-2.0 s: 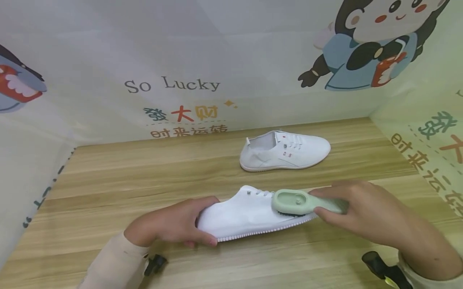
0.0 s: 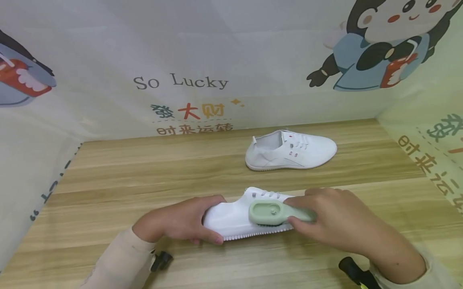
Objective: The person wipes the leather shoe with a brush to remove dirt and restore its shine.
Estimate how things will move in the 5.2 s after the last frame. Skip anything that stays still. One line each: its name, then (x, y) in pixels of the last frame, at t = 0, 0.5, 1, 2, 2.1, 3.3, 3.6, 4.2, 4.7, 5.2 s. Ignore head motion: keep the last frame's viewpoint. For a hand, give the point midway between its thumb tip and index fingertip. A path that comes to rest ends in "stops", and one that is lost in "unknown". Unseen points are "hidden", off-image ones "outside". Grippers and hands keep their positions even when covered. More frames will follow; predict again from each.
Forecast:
light green shoe brush: (281, 213) (260, 220) (253, 222) (309, 205) (313, 205) (250, 218) (269, 217) (309, 207) (312, 205) (278, 215)
right hand: (275, 208) (258, 215) (252, 216) (302, 201) (306, 201) (252, 215) (269, 214) (303, 204) (306, 202) (275, 211)

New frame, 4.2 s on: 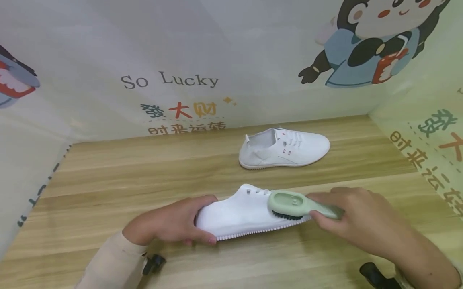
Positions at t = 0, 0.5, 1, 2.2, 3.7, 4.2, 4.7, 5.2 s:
light green shoe brush: (302, 206) (305, 204) (272, 214) (267, 211) (261, 214) (240, 217) (270, 211) (312, 201)
right hand: (296, 203) (299, 201) (268, 210) (266, 208) (260, 210) (240, 211) (268, 208) (305, 199)

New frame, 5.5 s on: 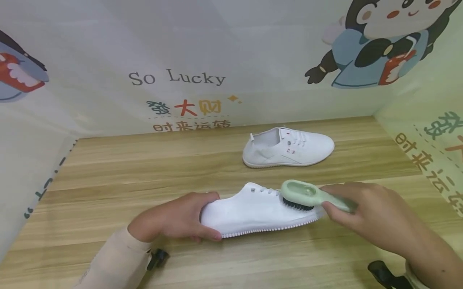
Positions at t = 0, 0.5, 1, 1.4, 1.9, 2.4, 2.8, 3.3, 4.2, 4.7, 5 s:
white leather shoe: (259, 210) (264, 208) (262, 208) (262, 209) (264, 208) (263, 208) (260, 202) (259, 207) (255, 217) stops
light green shoe brush: (314, 196) (315, 182) (311, 191) (306, 194) (310, 188) (308, 188) (311, 182) (307, 188) (277, 204) (243, 211) (238, 212)
left hand: (215, 220) (218, 204) (216, 193) (216, 198) (217, 196) (215, 193) (214, 190) (211, 192) stops
right hand: (307, 193) (308, 182) (304, 188) (300, 192) (304, 186) (303, 186) (305, 183) (303, 187) (273, 201) (241, 206) (237, 207)

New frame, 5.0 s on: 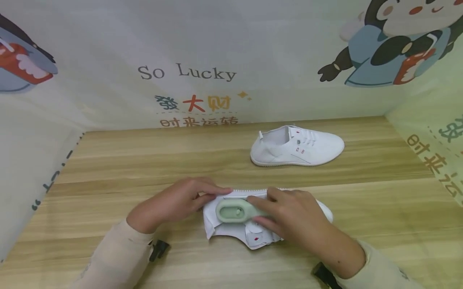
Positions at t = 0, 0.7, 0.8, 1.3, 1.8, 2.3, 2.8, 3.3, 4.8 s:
light green shoe brush: (247, 210) (286, 206) (290, 206) (310, 204) (289, 202) (282, 202) (258, 208) (259, 208) (334, 218)
right hand: (245, 205) (282, 205) (287, 204) (305, 202) (283, 200) (277, 199) (256, 203) (256, 203) (323, 213)

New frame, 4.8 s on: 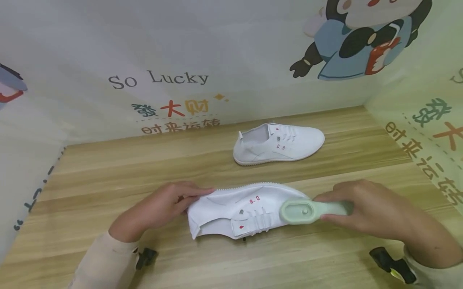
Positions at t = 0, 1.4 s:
white leather shoe: (250, 210) (178, 176)
light green shoe brush: (314, 211) (302, 201)
left hand: (202, 191) (140, 175)
right hand: (304, 207) (298, 200)

